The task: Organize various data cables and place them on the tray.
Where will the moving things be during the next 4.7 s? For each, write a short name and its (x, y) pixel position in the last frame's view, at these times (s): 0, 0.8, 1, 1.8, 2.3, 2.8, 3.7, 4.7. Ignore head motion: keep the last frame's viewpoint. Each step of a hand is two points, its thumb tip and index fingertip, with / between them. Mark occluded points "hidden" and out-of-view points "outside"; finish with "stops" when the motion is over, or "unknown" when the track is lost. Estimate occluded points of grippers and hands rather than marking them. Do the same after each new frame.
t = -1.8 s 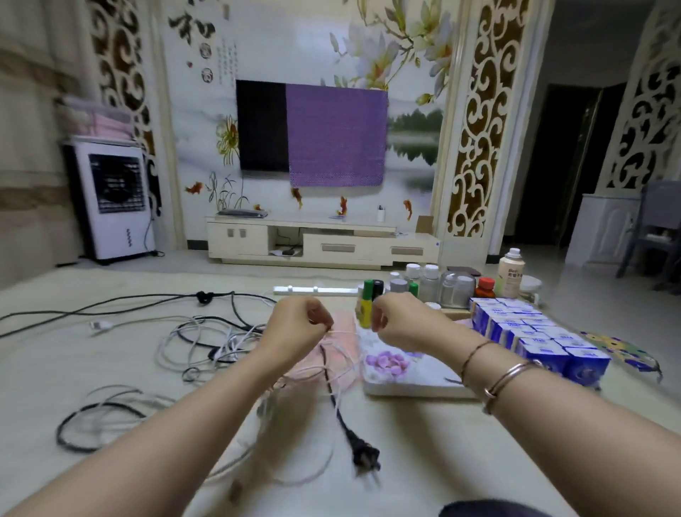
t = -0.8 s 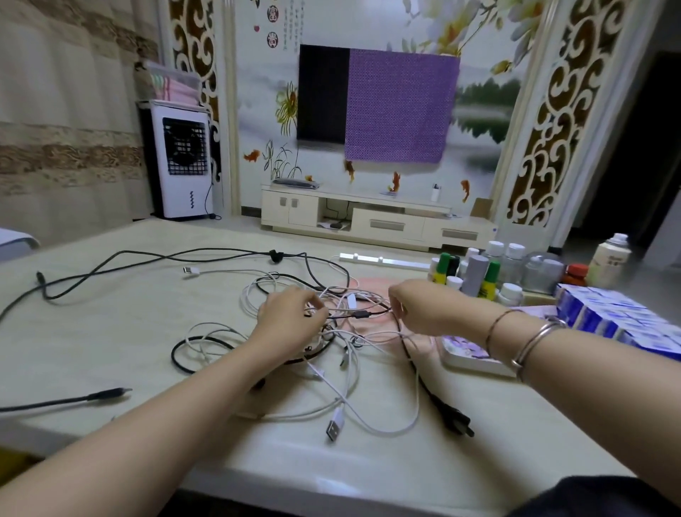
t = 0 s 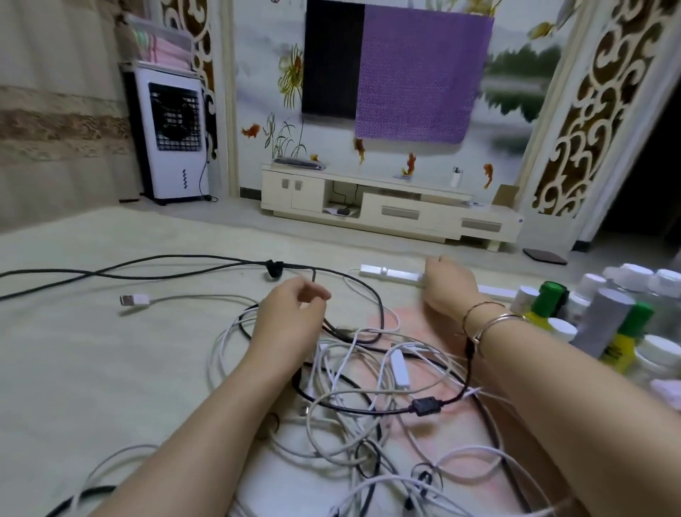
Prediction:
white LED light bar: (460, 286) (623, 116) outside outside outside outside outside outside
white USB cable with inline switch: (399, 368) (471, 412) outside outside outside (582, 487) outside hidden
left hand: (312, 297)/(330, 293) (355, 251)/(350, 210) (469, 237)/(439, 158) outside outside outside outside/(641, 454) outside
right hand: (430, 277)/(429, 269) (518, 137)/(505, 136) outside outside outside outside (634, 441)/(654, 470) outside/(606, 382)

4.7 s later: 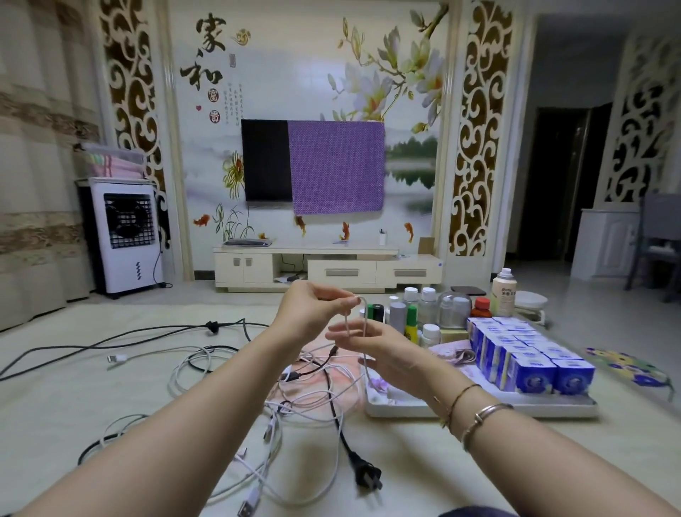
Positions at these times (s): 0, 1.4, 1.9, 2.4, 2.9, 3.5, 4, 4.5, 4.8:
white USB cable with inline switch: (360, 325) (367, 340) (371, 356) (376, 344) (373, 332) (381, 329) (382, 338) (386, 350) (397, 349)
left hand: (357, 297)/(357, 296) (347, 348)/(354, 358) (362, 364)/(361, 369) (337, 344)/(342, 338) (349, 291)/(352, 291) (319, 303)/(318, 310) (365, 328)/(369, 319) (367, 356)/(357, 337) (366, 354)/(352, 381)
right hand: (334, 344)/(328, 334) (365, 333)/(354, 348) (364, 343)/(351, 354) (372, 332)/(364, 346) (370, 330)/(361, 343) (385, 320)/(380, 328) (368, 330)/(365, 337) (365, 340)/(371, 343) (378, 332)/(385, 334)

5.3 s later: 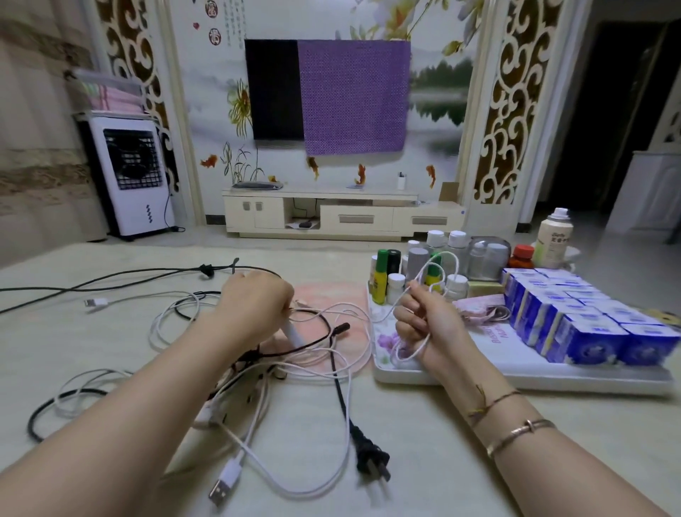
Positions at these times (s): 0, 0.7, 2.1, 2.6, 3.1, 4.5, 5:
white USB cable with inline switch: (424, 302) (417, 301) (397, 306) (395, 304) (402, 303) (415, 296) (410, 299)
left hand: (287, 300)/(286, 301) (381, 317)/(366, 325) (372, 292)/(367, 278) (353, 291)/(352, 284) (330, 284)/(326, 284) (328, 247)/(335, 260) (344, 230)/(329, 251)
right hand: (408, 282)/(420, 301) (412, 277)/(410, 285) (369, 296)/(366, 299) (367, 306)/(358, 305) (378, 302)/(369, 296) (391, 293)/(392, 281) (387, 309)/(387, 298)

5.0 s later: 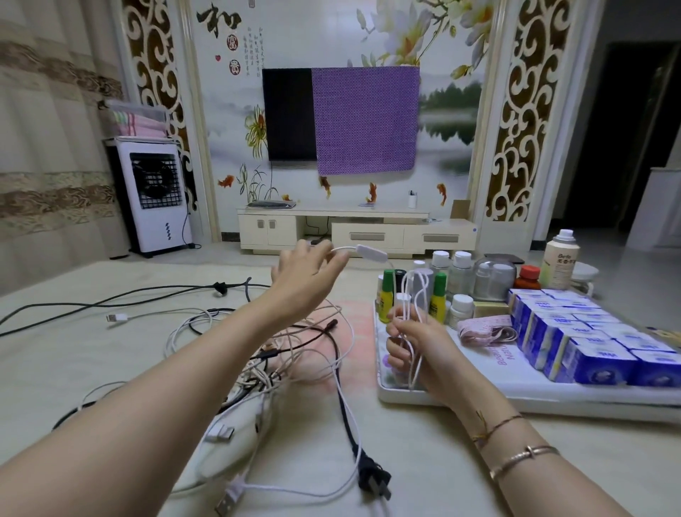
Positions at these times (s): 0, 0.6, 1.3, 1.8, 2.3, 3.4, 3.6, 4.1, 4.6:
white USB cable with inline switch: (413, 320) (403, 319) (405, 318) (419, 318) (420, 319) (415, 319) (415, 316) (449, 303) (424, 316)
left hand: (349, 252)/(335, 272) (383, 258)/(378, 272) (386, 270)/(383, 262) (393, 263)/(372, 281) (382, 277)/(383, 292) (395, 299)/(368, 305) (404, 295)/(378, 304) (350, 318)/(346, 326) (394, 298)/(393, 315)
right hand: (391, 329)/(391, 318) (375, 312)/(374, 326) (380, 311)/(375, 310) (393, 299)/(389, 302) (393, 302)/(387, 306) (389, 306)/(386, 309) (386, 309)/(392, 313) (430, 288)/(418, 290) (401, 290)/(385, 308)

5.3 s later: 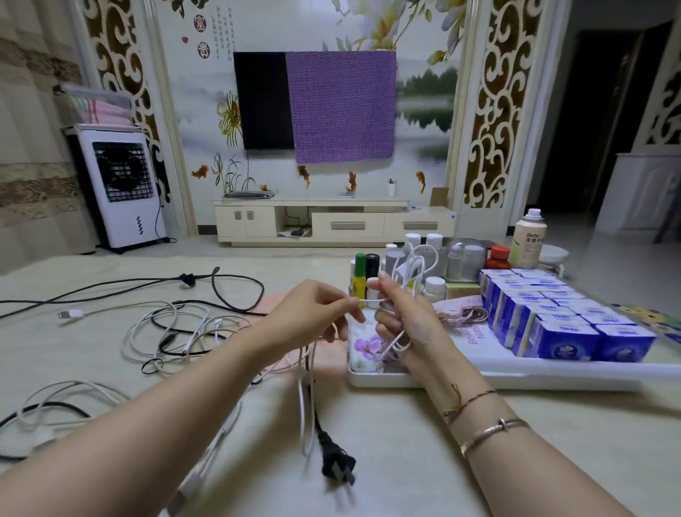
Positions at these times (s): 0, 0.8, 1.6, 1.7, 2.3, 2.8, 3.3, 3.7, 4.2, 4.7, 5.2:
white USB cable with inline switch: (404, 298) (416, 296) (386, 301) (392, 301) (386, 309) (402, 304) (412, 302) (408, 302) (411, 304) (396, 306) (367, 307)
left hand: (360, 298)/(364, 322) (305, 339)/(300, 335) (359, 293)/(352, 290) (352, 282)/(347, 292) (335, 284)/(337, 291) (363, 305)/(357, 315) (351, 309)/(354, 316) (339, 329)/(344, 328) (328, 321)/(316, 330) (329, 308)/(317, 307) (342, 309)/(324, 284)
right hand: (379, 272)/(366, 286) (411, 265)/(405, 298) (356, 301)/(353, 310) (363, 296)/(356, 301) (359, 284)/(347, 298) (370, 283)/(377, 291) (387, 272)/(384, 285) (403, 272)/(396, 297) (410, 271)/(402, 294) (375, 282)/(367, 304) (349, 300)/(340, 316)

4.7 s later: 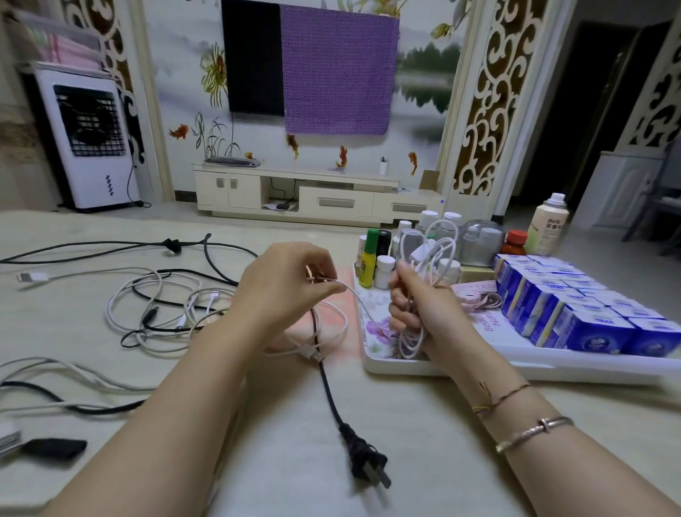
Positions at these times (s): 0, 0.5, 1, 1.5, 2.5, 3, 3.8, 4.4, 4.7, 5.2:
white USB cable with inline switch: (422, 288) (389, 287) (390, 290) (395, 296) (411, 291) (406, 290) (405, 294) (405, 293) (399, 292) (404, 290)
left hand: (347, 285)/(334, 284) (363, 287)/(342, 259) (351, 264)/(364, 276) (379, 283)/(379, 280) (430, 337)/(386, 285) (428, 323)/(420, 314) (416, 313)/(403, 316) (421, 321)/(409, 316) (409, 301)/(409, 306) (416, 307)/(410, 317)
right hand: (397, 260)/(390, 283) (368, 278)/(357, 295) (366, 276)/(358, 295) (384, 290)/(357, 292) (407, 253)/(393, 261) (404, 263)/(363, 270) (416, 243)/(411, 220) (420, 243)/(408, 239) (396, 277)/(395, 269) (411, 258)/(416, 262)

